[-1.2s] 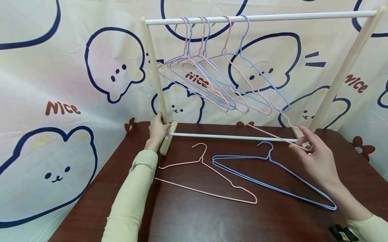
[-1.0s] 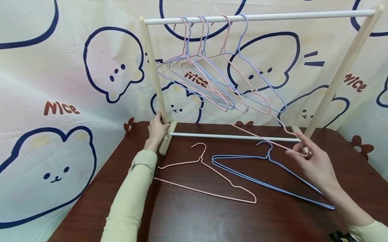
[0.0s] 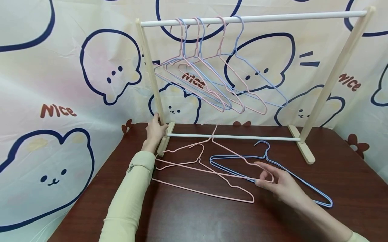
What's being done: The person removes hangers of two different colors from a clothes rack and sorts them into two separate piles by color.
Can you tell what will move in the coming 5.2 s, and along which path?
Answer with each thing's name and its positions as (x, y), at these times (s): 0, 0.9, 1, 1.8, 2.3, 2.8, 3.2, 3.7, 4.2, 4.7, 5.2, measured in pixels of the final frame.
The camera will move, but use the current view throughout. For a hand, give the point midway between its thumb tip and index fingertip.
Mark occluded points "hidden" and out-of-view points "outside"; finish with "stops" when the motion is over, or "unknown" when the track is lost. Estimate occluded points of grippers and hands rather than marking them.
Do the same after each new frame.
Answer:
pink wire hanger: (213, 159) (203, 178) stops
blue wire hanger: (239, 79) (239, 79) (239, 79) (239, 79) (239, 79) (239, 79) (239, 79) (239, 79) (239, 79) (236, 80) (246, 71)
right hand: (250, 172) (235, 190) (235, 192) (241, 180) (247, 161) (262, 140) (277, 122) (277, 109) (273, 99) (271, 97) (284, 94)

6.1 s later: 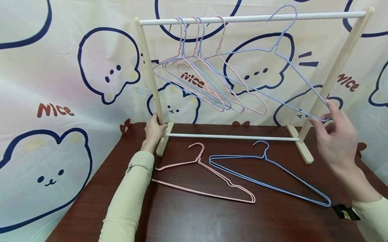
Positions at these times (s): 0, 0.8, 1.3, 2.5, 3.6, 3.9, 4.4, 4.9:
blue wire hanger: (274, 78) (280, 106) (284, 122) (269, 169) (267, 176) stops
right hand: (313, 109) (324, 137) (329, 151) (320, 186) (310, 188) (303, 175) (287, 151) (273, 134)

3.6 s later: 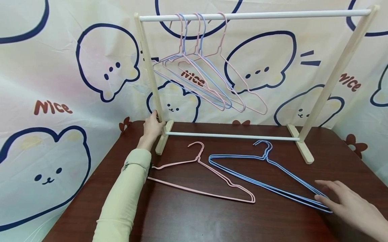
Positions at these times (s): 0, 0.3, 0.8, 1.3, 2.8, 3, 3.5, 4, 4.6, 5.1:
pink wire hanger: (222, 79) (222, 79) (222, 79) (222, 79) (222, 78) (222, 79) (223, 77) (234, 70) (244, 83) (243, 102)
right hand: (310, 188) (304, 175) (288, 151) (274, 133) (250, 96) (249, 97) (250, 96) (259, 95) (268, 111) (268, 128)

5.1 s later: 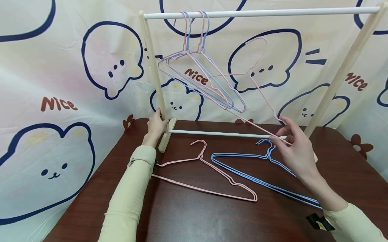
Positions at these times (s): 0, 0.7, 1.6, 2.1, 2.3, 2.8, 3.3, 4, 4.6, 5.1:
pink wire hanger: (246, 101) (229, 133) (206, 166) (204, 173) (203, 176) stops
right hand: (271, 127) (254, 152) (234, 179) (231, 185) (231, 189) (233, 188) (236, 184) (242, 151) (242, 128) (241, 107)

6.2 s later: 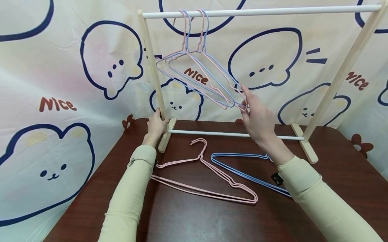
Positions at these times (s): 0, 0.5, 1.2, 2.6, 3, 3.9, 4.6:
blue wire hanger: (209, 76) (215, 69) (242, 73) (275, 103) (279, 118) (272, 154) (273, 171)
right hand: (237, 96) (245, 92) (273, 101) (312, 133) (318, 146) (318, 176) (318, 193)

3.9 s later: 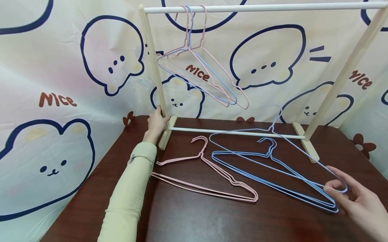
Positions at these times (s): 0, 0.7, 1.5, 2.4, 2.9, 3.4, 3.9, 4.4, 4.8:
blue wire hanger: (274, 153) (274, 170) (271, 173) stops
pink wire hanger: (206, 74) (206, 74) (206, 74) (206, 74) (206, 74) (206, 73) (208, 72) (221, 60) (229, 70)
right hand: (319, 176) (319, 192) (304, 187) (263, 134) (241, 109) (234, 97) (241, 91) (256, 86) (263, 98)

